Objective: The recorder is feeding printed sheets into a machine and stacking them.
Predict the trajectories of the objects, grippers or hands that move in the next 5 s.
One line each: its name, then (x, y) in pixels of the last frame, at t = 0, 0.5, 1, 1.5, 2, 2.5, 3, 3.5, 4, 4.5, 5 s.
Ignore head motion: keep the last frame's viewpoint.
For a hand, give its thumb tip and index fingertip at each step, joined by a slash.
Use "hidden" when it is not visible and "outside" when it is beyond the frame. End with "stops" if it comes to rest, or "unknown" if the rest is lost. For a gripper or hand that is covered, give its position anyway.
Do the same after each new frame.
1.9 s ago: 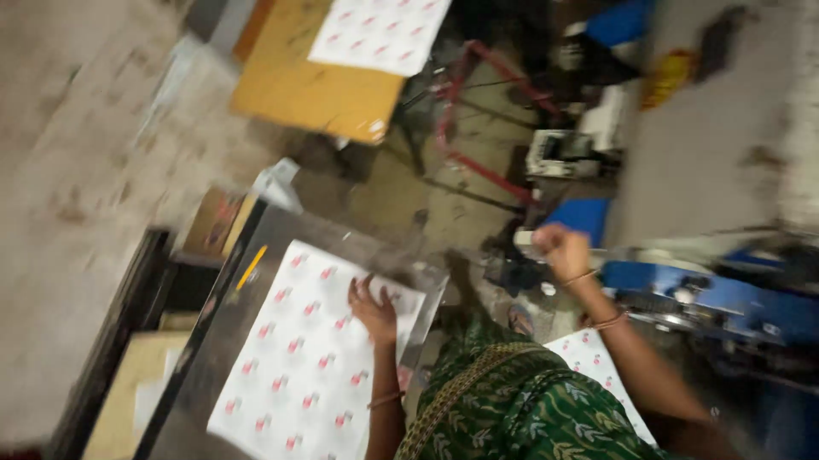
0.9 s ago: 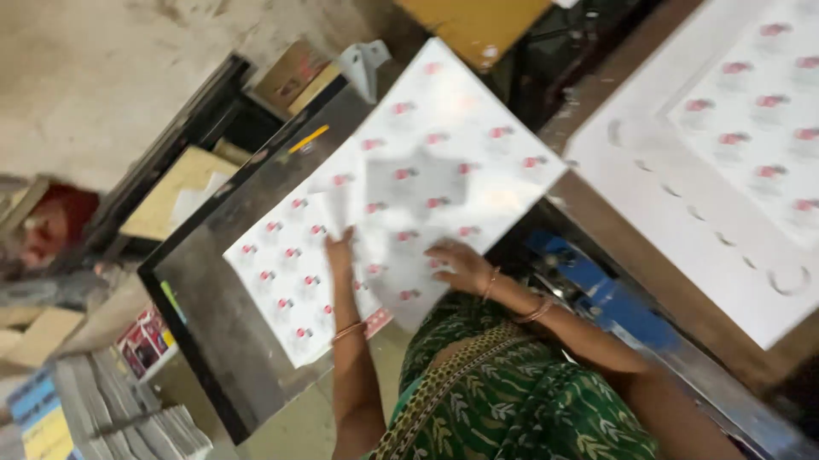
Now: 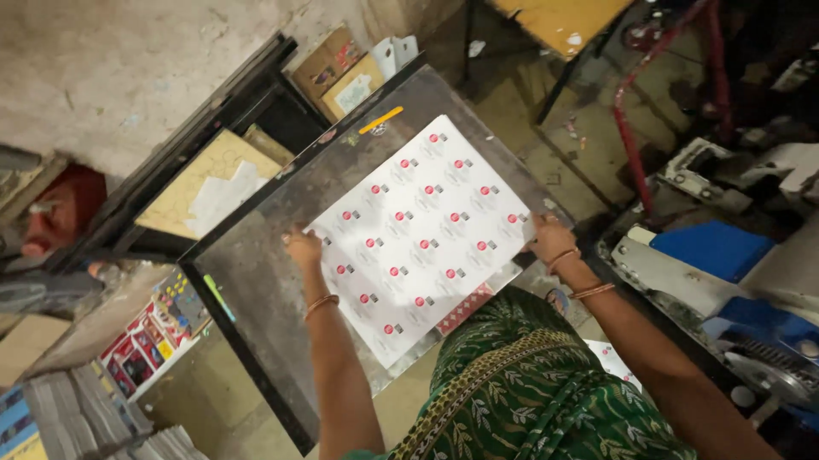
white sheet with red logos: (420, 240) (387, 223) (387, 223) (387, 223) hidden hidden hidden hidden hidden hidden hidden
white sheet with red logos: hidden hidden outside (626, 130) (398, 232) (412, 233) (402, 236) (406, 236) (406, 231) stops
left hand: (312, 230)/(303, 222) (422, 218)/(414, 206) (505, 199)/(502, 185) (507, 200)/(499, 191) (299, 260)/(280, 257) (300, 225)/(298, 214) (299, 225)/(294, 226) (301, 224)/(298, 225) (303, 219)/(299, 221) (307, 216)/(304, 218) (316, 216)/(298, 220)
right hand: (524, 248)/(534, 210) (597, 265)/(596, 257) outside (539, 235)/(535, 206) (476, 273)/(465, 232) (524, 244)/(526, 211) (503, 254)/(506, 210) (352, 242)/(344, 204) (431, 184)/(443, 149) (518, 218)/(539, 191) (588, 312)/(593, 307)

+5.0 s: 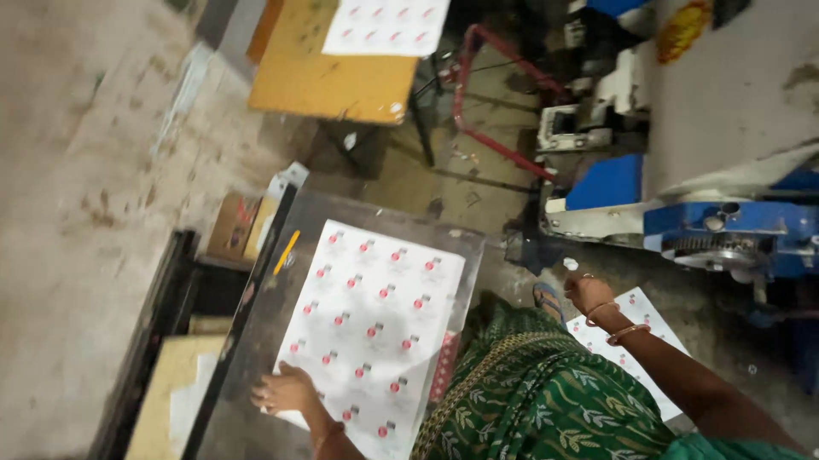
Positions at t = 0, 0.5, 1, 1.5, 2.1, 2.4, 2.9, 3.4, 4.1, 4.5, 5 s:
white sheet with red logos: hidden hidden (787, 3) (436, 201) (370, 335) (374, 324) (359, 317) (359, 317) (359, 317) hidden hidden
white sheet with red logos: hidden hidden hidden (633, 37) hidden hidden hidden outside (416, 245) (375, 328) (384, 322)
left hand: (286, 358)/(271, 372) (459, 244)/(450, 236) (471, 238)/(464, 230) (370, 290)/(367, 290) (292, 398)/(276, 402) (287, 381)/(279, 375) (401, 279)/(387, 269) (434, 246)/(425, 236) (353, 330)/(346, 333) (302, 415)/(276, 422) (301, 364)/(284, 365)
right hand: (565, 294)/(567, 286) (592, 223)/(593, 219) (690, 90)/(749, 64) (473, 249)/(462, 232) (472, 283)/(446, 241) (475, 275)/(464, 242) (535, 230)/(534, 225) (800, 58)/outside (457, 303)/(430, 277) (466, 307)/(436, 270) (483, 275)/(467, 238)

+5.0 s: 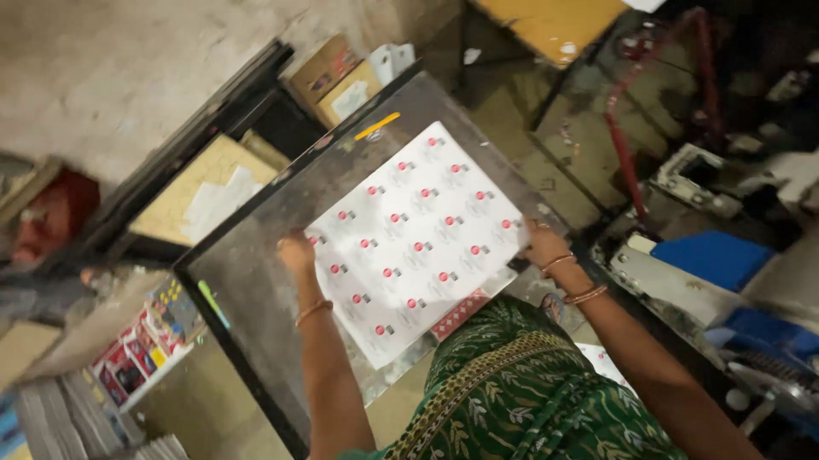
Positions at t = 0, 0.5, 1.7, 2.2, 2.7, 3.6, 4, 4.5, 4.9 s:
white sheet with red logos: hidden hidden hidden hidden hidden outside (502, 181) (415, 238) (432, 239)
left hand: (313, 235)/(298, 226) (477, 215)/(472, 198) (323, 266)/(314, 262) (300, 230)/(293, 223) (397, 210)/(383, 196) (560, 216)/(552, 194) (385, 223)/(378, 218) (302, 248)/(277, 240) (314, 230)/(303, 224)
right hand: (520, 254)/(527, 213) (691, 243)/(683, 246) (489, 266)/(480, 244) (519, 249)/(528, 208) (543, 256)/(550, 235) (732, 189)/(736, 187) (510, 251)/(503, 229) (527, 253)/(527, 200) (534, 251)/(542, 214)

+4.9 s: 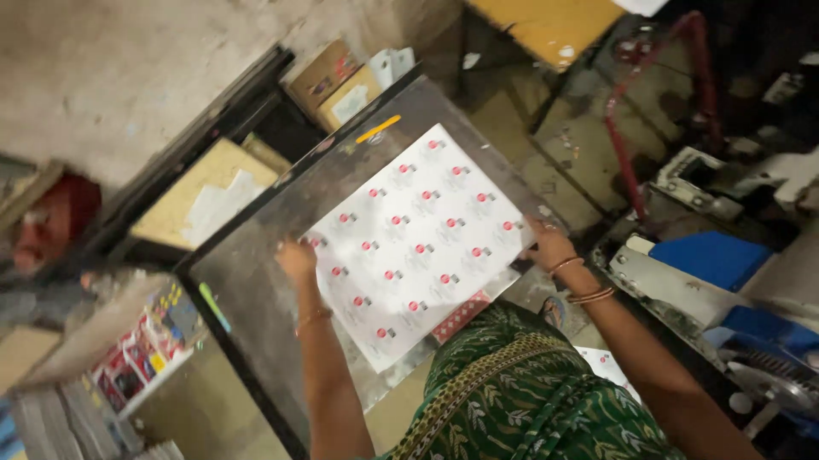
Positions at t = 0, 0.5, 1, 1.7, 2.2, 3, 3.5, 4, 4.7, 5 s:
white sheet with red logos: hidden hidden outside (410, 215) (411, 244) (424, 226) (424, 226) (424, 226) hidden hidden
white sheet with red logos: hidden hidden hidden hidden hidden hidden outside (529, 189) (424, 248) (423, 246)
left hand: (304, 238)/(293, 232) (486, 217)/(483, 201) (519, 211)/(515, 195) (333, 265)/(325, 260) (300, 249)/(293, 243) (488, 215)/(482, 198) (535, 207)/(528, 191) (410, 205)/(402, 202) (312, 248)/(299, 246) (315, 245)/(306, 239)
right hand: (522, 254)/(529, 217) (707, 244)/(696, 244) outside (502, 265)/(491, 244) (533, 255)/(532, 208) (728, 235)/(715, 237) (816, 176)/outside (557, 225)/(556, 204) (544, 253)/(533, 213) (535, 256)/(539, 216)

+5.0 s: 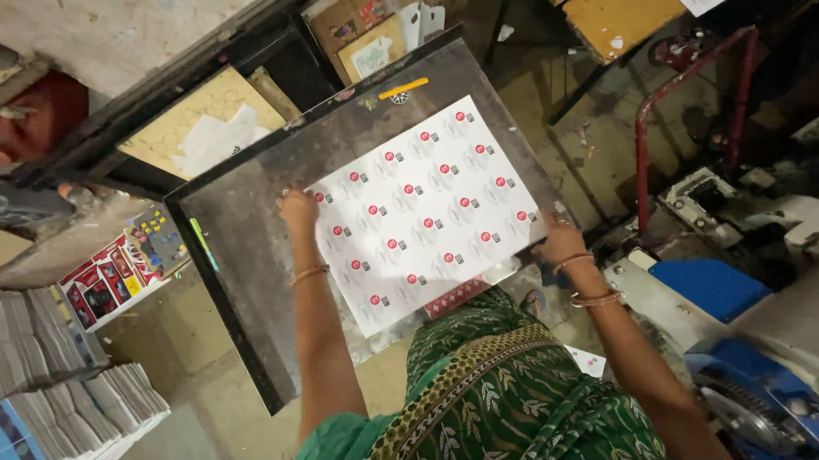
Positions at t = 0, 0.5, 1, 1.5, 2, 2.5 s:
left hand: (311, 192)/(303, 184) (477, 179)/(474, 145) (510, 176)/(508, 123) (511, 233)/(551, 201) (495, 225)/(512, 208) (490, 213)/(506, 205)
right hand: (531, 248)/(545, 209) (470, 266)/(485, 197) (527, 285)/(521, 208) (516, 333)/(463, 289) (510, 315)/(460, 280) (508, 203)/(526, 217)

